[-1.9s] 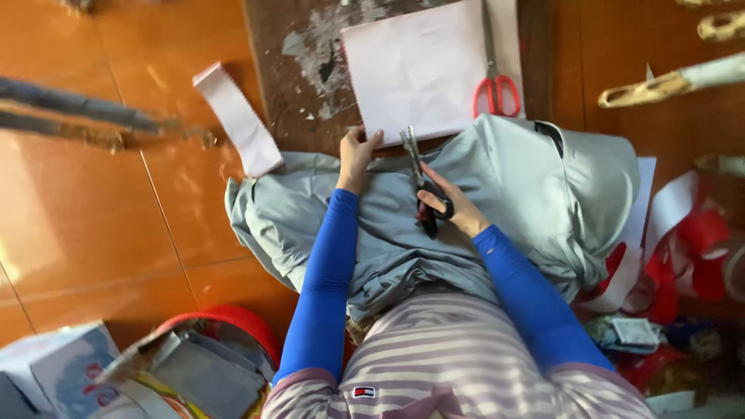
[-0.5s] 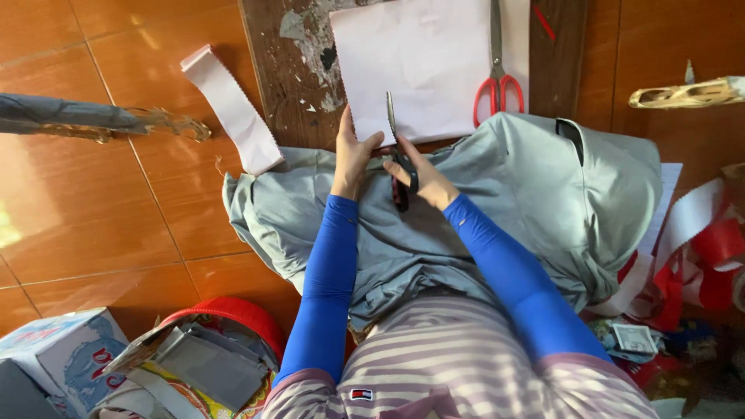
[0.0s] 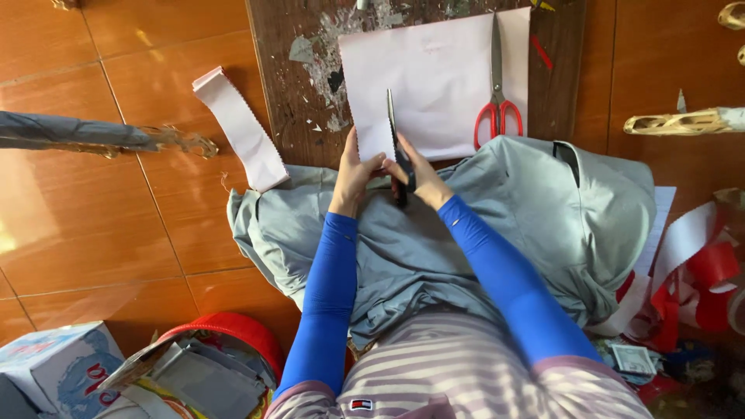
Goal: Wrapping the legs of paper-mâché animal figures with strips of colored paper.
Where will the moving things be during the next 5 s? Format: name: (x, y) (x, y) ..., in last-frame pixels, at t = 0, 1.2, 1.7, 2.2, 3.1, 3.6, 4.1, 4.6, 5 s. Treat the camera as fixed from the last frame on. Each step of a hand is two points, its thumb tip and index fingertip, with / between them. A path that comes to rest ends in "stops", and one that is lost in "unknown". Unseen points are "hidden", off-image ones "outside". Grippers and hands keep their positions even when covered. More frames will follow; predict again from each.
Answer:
black-handled pinking shears: (398, 151) (400, 93) (396, 80) (437, 197) (425, 226) (419, 208) (419, 203) (412, 182) (406, 155)
folded white paper sheet: (433, 88) (456, 79) (476, 81) (476, 81) (435, 94) (426, 100) stops
zigzag-edged white paper strip: hidden hidden (368, 92) (252, 138) (239, 143) stops
left hand: (381, 155)/(361, 122) (395, 152)/(369, 118) (391, 149)/(362, 116) (286, 170)/(251, 158) (403, 151)/(388, 135) (398, 154)/(381, 134) stops
right hand: (384, 164)/(389, 131) (382, 107)/(402, 67) (381, 93)/(397, 52) (426, 212)/(432, 172) (420, 244)/(423, 199) (415, 211)/(416, 184) (404, 213)/(412, 177) (398, 188)/(404, 156) (392, 164)/(402, 132)

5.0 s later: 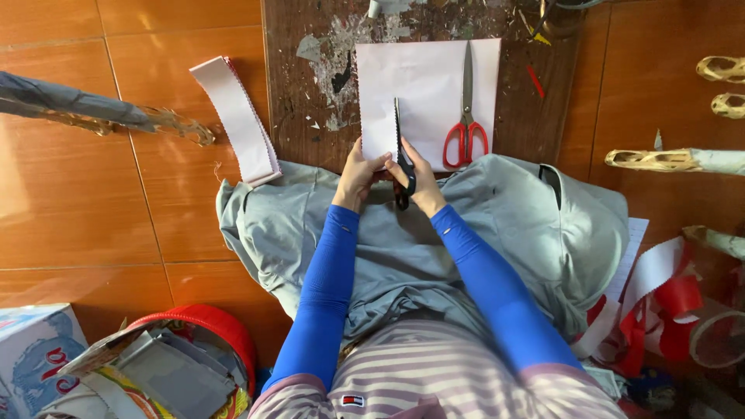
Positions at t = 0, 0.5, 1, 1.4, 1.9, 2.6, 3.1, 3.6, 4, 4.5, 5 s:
black-handled pinking shears: (400, 157) (399, 131) (403, 112) (407, 98) (408, 93) (444, 178) (434, 172) (455, 157) (453, 165) (399, 220) (393, 209)
red-handled scissors: (467, 118) (467, 118) (467, 118) (467, 118) (467, 118) (467, 118) (467, 118) (489, 127) (509, 118) stops
folded white paper sheet: (427, 105) (432, 102) (436, 105) (439, 107) (456, 107) (456, 107) (444, 110) (422, 114) (372, 114) (383, 117) (387, 115)
zigzag-edged white paper strip: hidden hidden hidden hidden (374, 94) (251, 129) (239, 139) stops
left hand: (389, 153)/(379, 134) (390, 156)/(383, 134) (392, 156)/(369, 122) (393, 155)/(372, 124) (382, 142)/(363, 109) (277, 159)/(239, 146) (405, 139)/(399, 142) (395, 149)/(390, 135) (356, 157)/(348, 139) (366, 157)/(348, 128) (369, 156)/(347, 128)
right hand: (387, 163)/(398, 134) (383, 143)/(404, 107) (384, 123)/(405, 88) (387, 103)/(406, 73) (391, 107)/(412, 71) (430, 182)/(444, 153) (418, 181)/(435, 153) (440, 158)/(446, 147) (448, 167)/(463, 139) (392, 232)/(395, 199) (379, 223)/(387, 189)

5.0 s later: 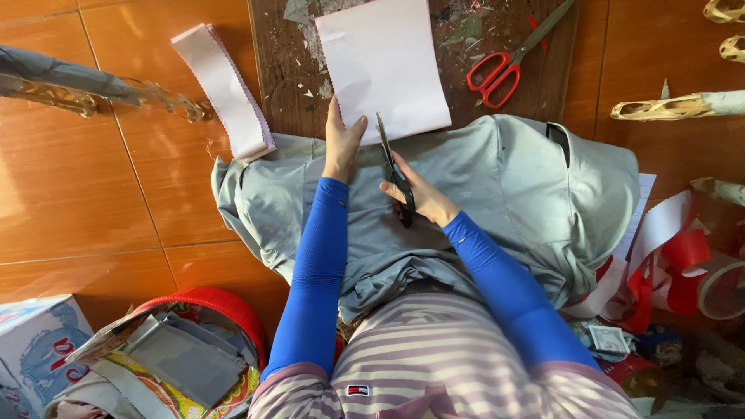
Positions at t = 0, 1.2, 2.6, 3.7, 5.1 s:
black-handled pinking shears: (393, 172) (384, 141) (387, 86) (451, 180) (435, 182)
folded white paper sheet: (383, 70) (388, 85) (399, 84) (416, 94) (416, 94)
zigzag-edged white paper strip: hidden hidden (363, 89) (222, 105) (222, 105)
left hand: (366, 118)/(341, 90) (363, 122)/(337, 81) (370, 125)/(346, 82) (342, 161)/(340, 126) (379, 130)/(371, 125)
right hand: (381, 186)/(386, 152) (372, 151)/(379, 124) (370, 94)/(388, 60) (436, 186)/(446, 153) (422, 191)/(438, 162)

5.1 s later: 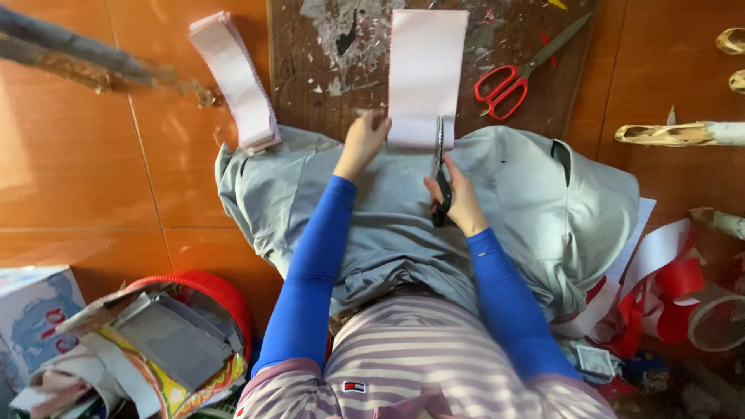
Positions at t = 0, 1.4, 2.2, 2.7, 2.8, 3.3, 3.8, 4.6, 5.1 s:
black-handled pinking shears: (440, 175) (410, 164) (408, 158) (410, 148) (409, 151) (398, 139) (399, 116) (411, 72) (519, 60)
folded white paper sheet: (426, 79) (398, 67) (400, 67) (401, 75) (401, 79) (398, 88) (399, 92) (411, 97) (426, 106)
zigzag-edged white paper strip: hidden hidden hidden hidden hidden hidden hidden (389, 101) (328, 67)
left hand: (388, 120)/(381, 114) (398, 123)/(381, 100) (400, 126)/(383, 101) (389, 111)/(386, 106) (378, 94)/(377, 94) (383, 107)/(372, 79) (383, 109)/(372, 78) (389, 111)/(382, 80) (331, 84)/(314, 59)
right hand: (426, 182)/(444, 155) (391, 182)/(409, 144) (390, 174)/(410, 140) (394, 164)/(410, 131) (396, 171)/(413, 135) (387, 153)/(406, 121) (386, 132)/(406, 99) (394, 88)/(415, 59) (488, 78)/(525, 50)

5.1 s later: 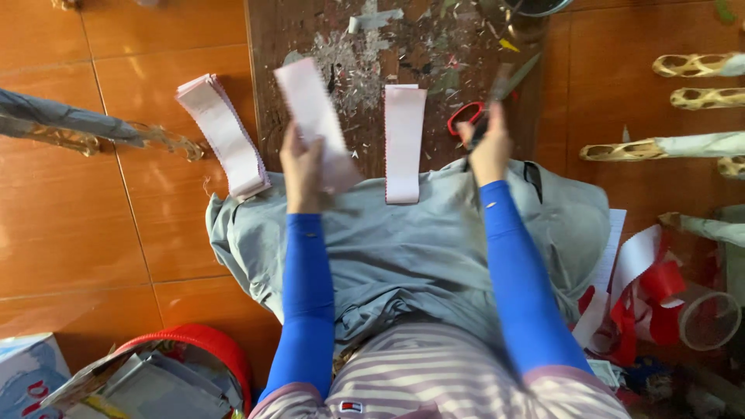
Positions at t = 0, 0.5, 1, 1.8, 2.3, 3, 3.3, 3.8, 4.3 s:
black-handled pinking shears: (487, 114) (564, 126) (523, 153) stops
folded white paper sheet: (404, 144) (404, 144) (404, 144) (409, 127) (221, 148) hidden hidden hidden hidden
stack of white paper strips: (225, 136) (225, 136) (225, 136) (240, 142) (228, 141) (233, 167) (380, 175) (563, 94) (538, 104)
zigzag-edged white paper strip: (317, 123) (230, 147) (246, 149) hidden hidden hidden hidden hidden hidden
left hand: (319, 138)/(303, 117) (235, 155)/(216, 136) (249, 156)/(221, 143) (270, 154)/(271, 155) (256, 152)/(268, 153) (252, 178)/(244, 158) (344, 205)/(348, 178) (400, 284)/(407, 292) (393, 285)/(399, 295)
right hand: (462, 125)/(492, 100) (527, 128)/(531, 118) (494, 145)/(499, 127) (420, 161)/(419, 154) (268, 177)/(245, 170) (266, 142)/(260, 167) (383, 162)/(362, 159) (545, 120)/(559, 91) (518, 118)/(520, 88)

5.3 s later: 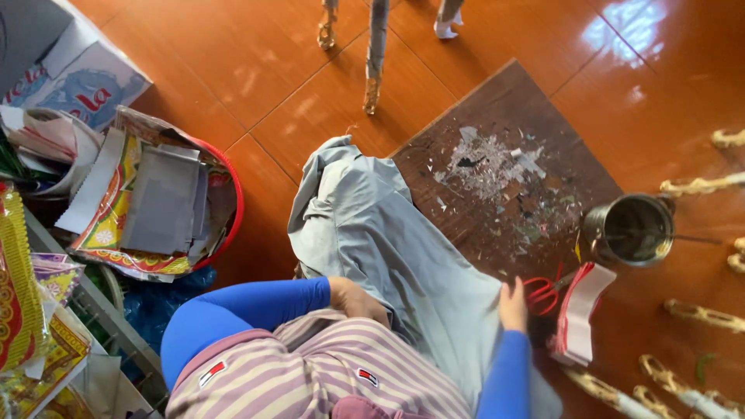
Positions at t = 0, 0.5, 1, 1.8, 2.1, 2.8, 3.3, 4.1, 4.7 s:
gray paper-mâché animal figure: (375, 41) (393, 27) (394, 26) (576, 213) (569, 218) (558, 211) (563, 212) (549, 204) (570, 133)
left hand: (374, 346)/(384, 349) (404, 77)/(387, 51) (400, 54)/(392, 29) (487, 197)/(502, 179) (479, 197)/(497, 174) (459, 193)/(470, 174) (459, 193)/(471, 170) (440, 192)/(448, 174) (452, 179)/(456, 176)
right hand: (504, 282)/(519, 273) (500, 298)/(527, 291) (499, 299)/(529, 292) (512, 264)/(523, 261) (505, 268)/(524, 263) (520, 258)/(533, 256) (559, 260)/(554, 265) (524, 257)/(527, 256) (497, 190)/(532, 198)

